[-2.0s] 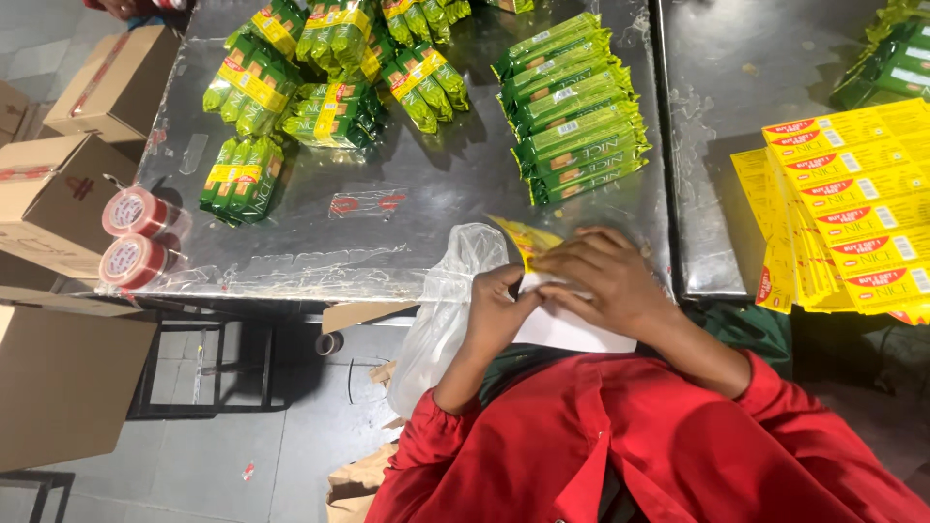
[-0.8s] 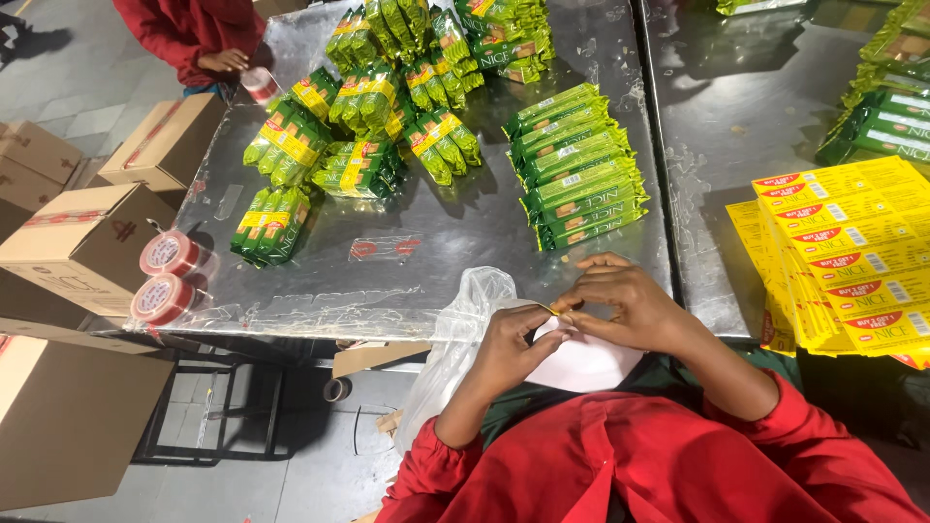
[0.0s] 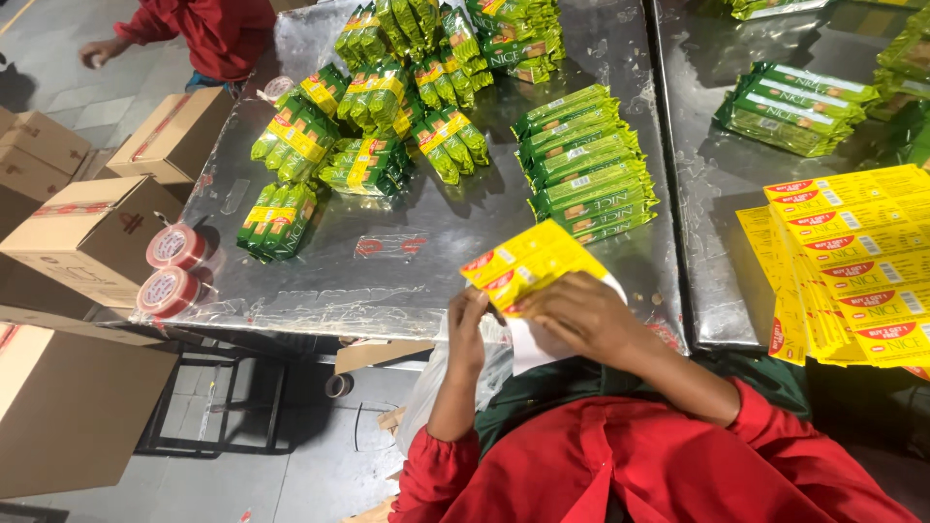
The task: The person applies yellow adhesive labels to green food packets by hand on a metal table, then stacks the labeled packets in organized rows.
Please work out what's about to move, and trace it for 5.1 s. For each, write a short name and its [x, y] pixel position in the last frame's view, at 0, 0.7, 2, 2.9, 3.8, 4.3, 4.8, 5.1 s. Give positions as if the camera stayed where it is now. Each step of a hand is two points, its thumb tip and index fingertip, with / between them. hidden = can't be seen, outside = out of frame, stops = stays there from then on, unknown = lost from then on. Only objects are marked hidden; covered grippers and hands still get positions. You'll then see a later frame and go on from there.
white label backing sheet: [545, 291] [479, 278] [448, 280] stops
yellow adhesive label: [541, 288] [705, 208] [629, 303] [651, 326] [622, 307] [585, 257] [565, 253] [536, 265]
bunch of green biscuit packets: [596, 215] [596, 215] [596, 215] [609, 250] [596, 249] [580, 234] [566, 243] [540, 247]
left hand: [493, 298]/[502, 299] [421, 284]/[418, 279] [585, 243]/[573, 220] [595, 305]/[590, 269] [587, 296]/[590, 258] [558, 262]/[544, 200] [562, 281]/[531, 239] [548, 289]/[512, 255]
right hand: [544, 319]/[538, 309] [747, 216]/[735, 204] [639, 274]/[643, 271] [637, 281]/[645, 252] [609, 282]/[647, 234] [606, 271]/[618, 238] [607, 254]/[622, 223] [544, 303]/[578, 232]

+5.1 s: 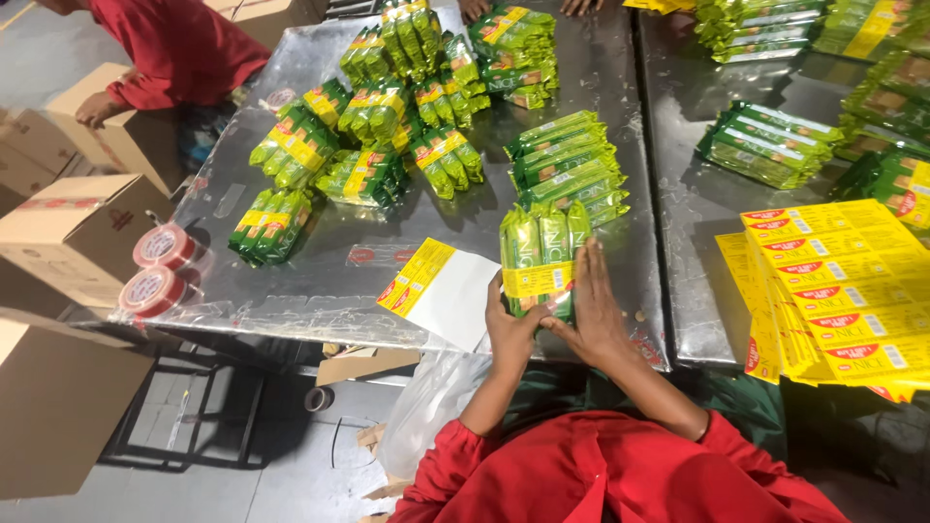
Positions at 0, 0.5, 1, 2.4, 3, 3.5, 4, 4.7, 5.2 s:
white label backing sheet: [440, 295] [462, 295] [484, 310] [549, 377] [553, 366] [489, 331] [449, 269] stops
yellow adhesive label: [538, 279] [375, 255] [331, 233] stops
yellow adhesive label: hidden hidden hidden [558, 323] [557, 311] [674, 249] [648, 253] [592, 304] [694, 313]
bunch of green biscuit packets: [543, 261] [372, 253] [333, 235] stops
bunch of green biscuit packets: [575, 196] [575, 196] [575, 196] [575, 196] [575, 196] [575, 196] [575, 196] [575, 196] [613, 196]
left hand: [548, 304]/[513, 268] [393, 283]/[365, 278] [408, 345]/[424, 357] [538, 361]/[527, 344] [536, 352]/[532, 330] [453, 309]/[434, 283] [461, 285]/[429, 262] [572, 284]/[571, 282] [576, 225]/[569, 185]
right hand: [544, 317]/[581, 250] [487, 350]/[485, 304] [506, 357]/[486, 334] [544, 343]/[542, 325] [548, 326]/[547, 311] [714, 242]/[713, 245] [682, 270]/[662, 264] [627, 313]/[626, 294] [703, 277]/[698, 282]

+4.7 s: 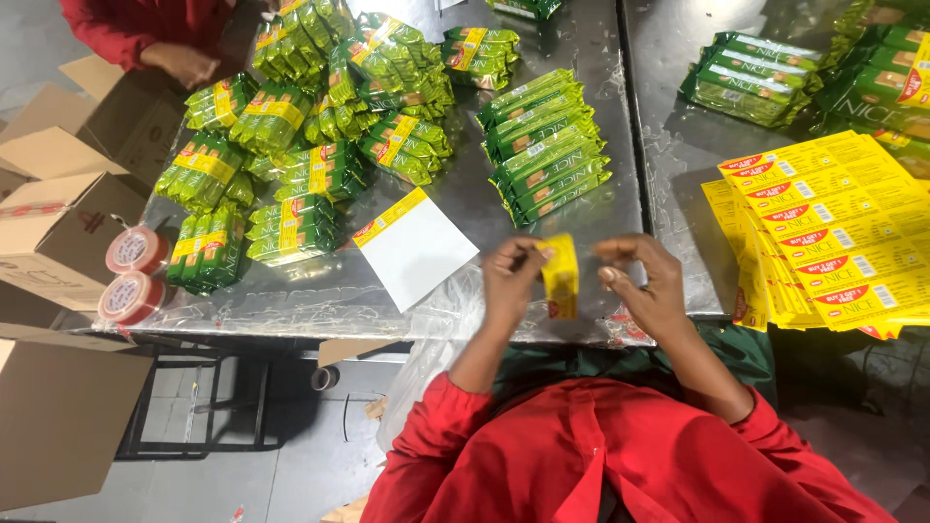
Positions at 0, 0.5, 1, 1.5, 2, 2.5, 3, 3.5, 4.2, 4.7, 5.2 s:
yellow adhesive label: [561, 276] [659, 276] [642, 295] [630, 296] [614, 281] [577, 236] [542, 228] [467, 220] [321, 167] stops
bunch of green biscuit packets: [555, 185] [565, 161] [596, 227] [599, 238] [599, 233] [574, 214] [551, 211] [466, 216] [318, 170] stops
left hand: [547, 251]/[545, 249] [547, 187]/[535, 145] [570, 270]/[561, 236] [582, 297]/[585, 256] [575, 282]/[577, 235] [558, 255]/[544, 186] [559, 256]/[518, 215] [470, 247]/[442, 237] [493, 219]/[458, 188] [508, 262]/[481, 230] [527, 281]/[506, 245]
right hand: [602, 277]/[600, 257] [679, 231]/[675, 236] [625, 244]/[628, 250] [600, 245]/[613, 251] [607, 245]/[638, 217] [605, 247]/[614, 236] [572, 265]/[600, 211] [585, 284]/[590, 260] [597, 307]/[606, 277] stops

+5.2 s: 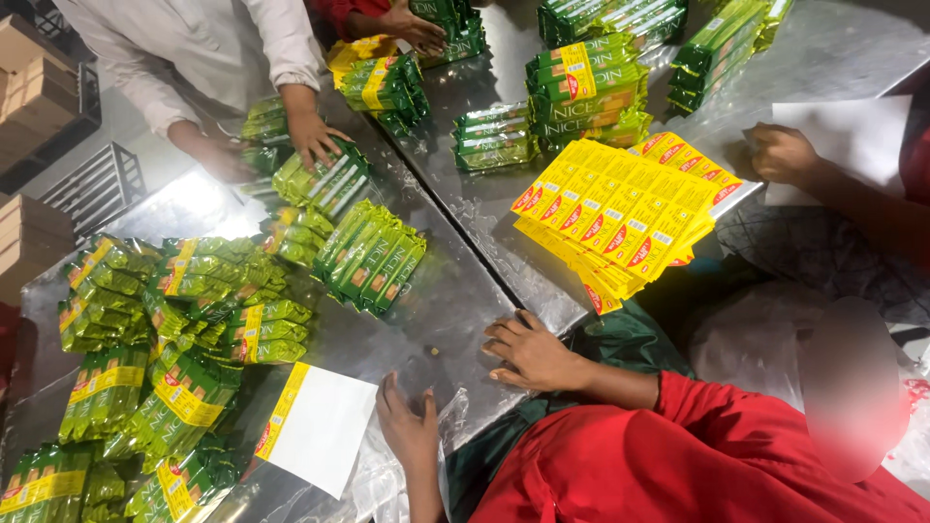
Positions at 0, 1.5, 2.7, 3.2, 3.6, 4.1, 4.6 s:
row of green biscuit packets: [371, 257] [389, 249] [415, 328] [413, 316] [411, 310] [424, 294] [413, 294]
bunch of green biscuit packets: [496, 138] [477, 248] [476, 342] stops
stack of yellow-banded green packet bundles: [586, 92] [586, 92] hidden [408, 169] [282, 270] [239, 271] [239, 271]
left hand: [428, 391]/[391, 371] [392, 266]/[344, 228] [461, 369]/[397, 307] [456, 362]/[395, 296] [452, 353]/[391, 286] [463, 338]/[405, 271] [452, 340]/[392, 275]
right hand: [494, 377]/[487, 347] [488, 247]/[458, 240] [441, 173]/[457, 166] [410, 149]/[423, 172] [312, 257]/[329, 257] [308, 303]/[299, 307] [499, 53]/[501, 51]

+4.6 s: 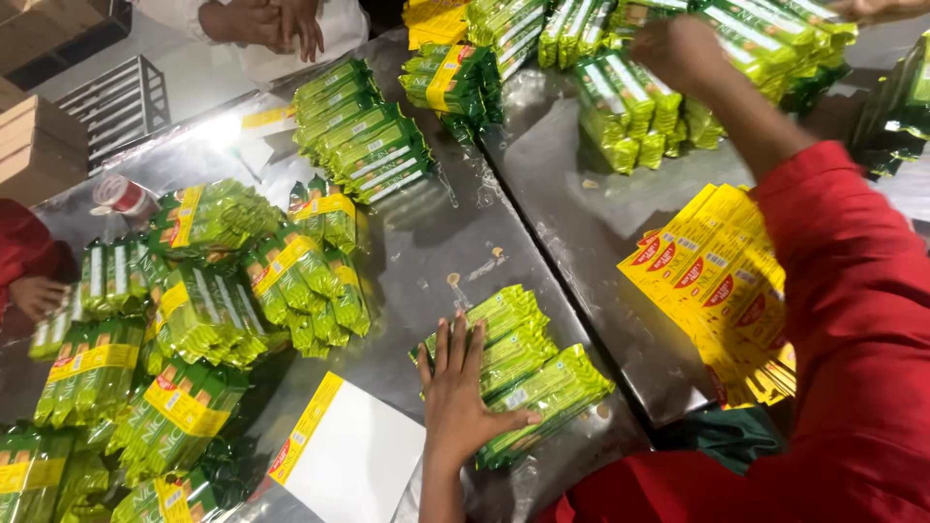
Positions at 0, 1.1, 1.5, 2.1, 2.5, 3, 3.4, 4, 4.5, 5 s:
white label backing sheet: [349, 450] [349, 450] [349, 450] [349, 450] [349, 450] [349, 450] [374, 447] outside outside outside
yellow adhesive label: [305, 427] [305, 427] [305, 427] [305, 427] [305, 427] [305, 427] [340, 402] [396, 467] outside outside
bunch of green biscuit packets: [613, 110] [405, 270] [371, 314] [463, 293] [465, 295] [472, 313] stops
bunch of green biscuit packets: [654, 102] [461, 252] [433, 261] [429, 247] [440, 265] [452, 276] stops
left hand: [541, 419]/[475, 323] [408, 330]/[346, 287] [381, 334]/[321, 312] [414, 339]/[399, 301] [411, 307]/[385, 281] [372, 337]/[351, 307] [419, 472]/[388, 450] outside outside outside
right hand: [627, 64]/[628, 61] [430, 267]/[392, 223] [396, 250]/[371, 252] [425, 232]/[418, 236] [452, 238]/[454, 236] [725, 328]/[746, 282] unknown

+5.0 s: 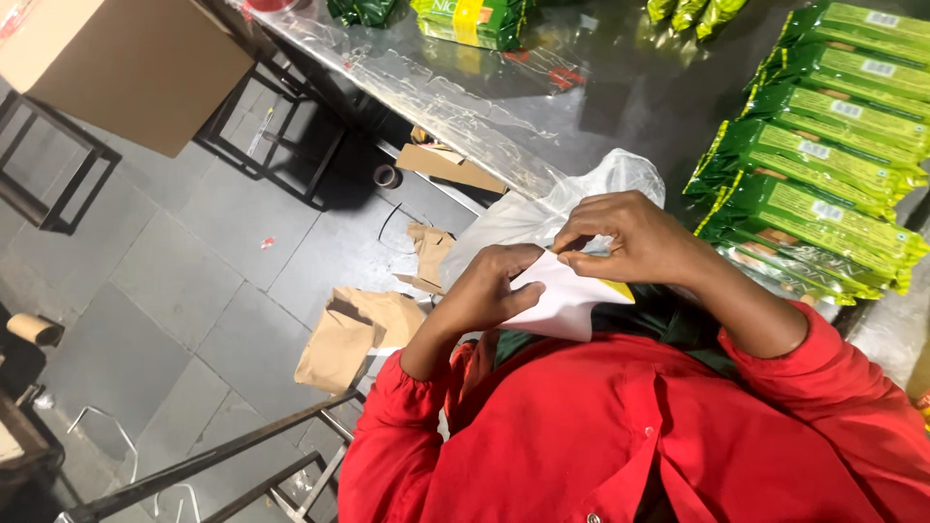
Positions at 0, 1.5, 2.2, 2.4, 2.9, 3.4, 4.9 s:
white label backing sheet: [570, 295] [560, 284] [464, 248] [432, 214] hidden hidden hidden
yellow adhesive label: [610, 285] [578, 259] [744, 184] [857, 202] [758, 261] [678, 258] [707, 239]
bunch of green biscuit packets: [806, 240] [806, 240] [806, 240] [806, 240] [806, 240] [806, 240] [806, 213]
left hand: [539, 290]/[543, 269] [551, 276]/[557, 254] [499, 260]/[503, 252] [492, 265]/[490, 259] [492, 253]/[487, 246] [723, 217]/[730, 178] [734, 228]/[776, 166]
right hand: [569, 260]/[560, 247] [591, 256]/[593, 239] [793, 181]/[779, 193] [912, 214]/[891, 198] [803, 282]/[790, 261] [722, 314]/[728, 296] [744, 278]/[777, 263]

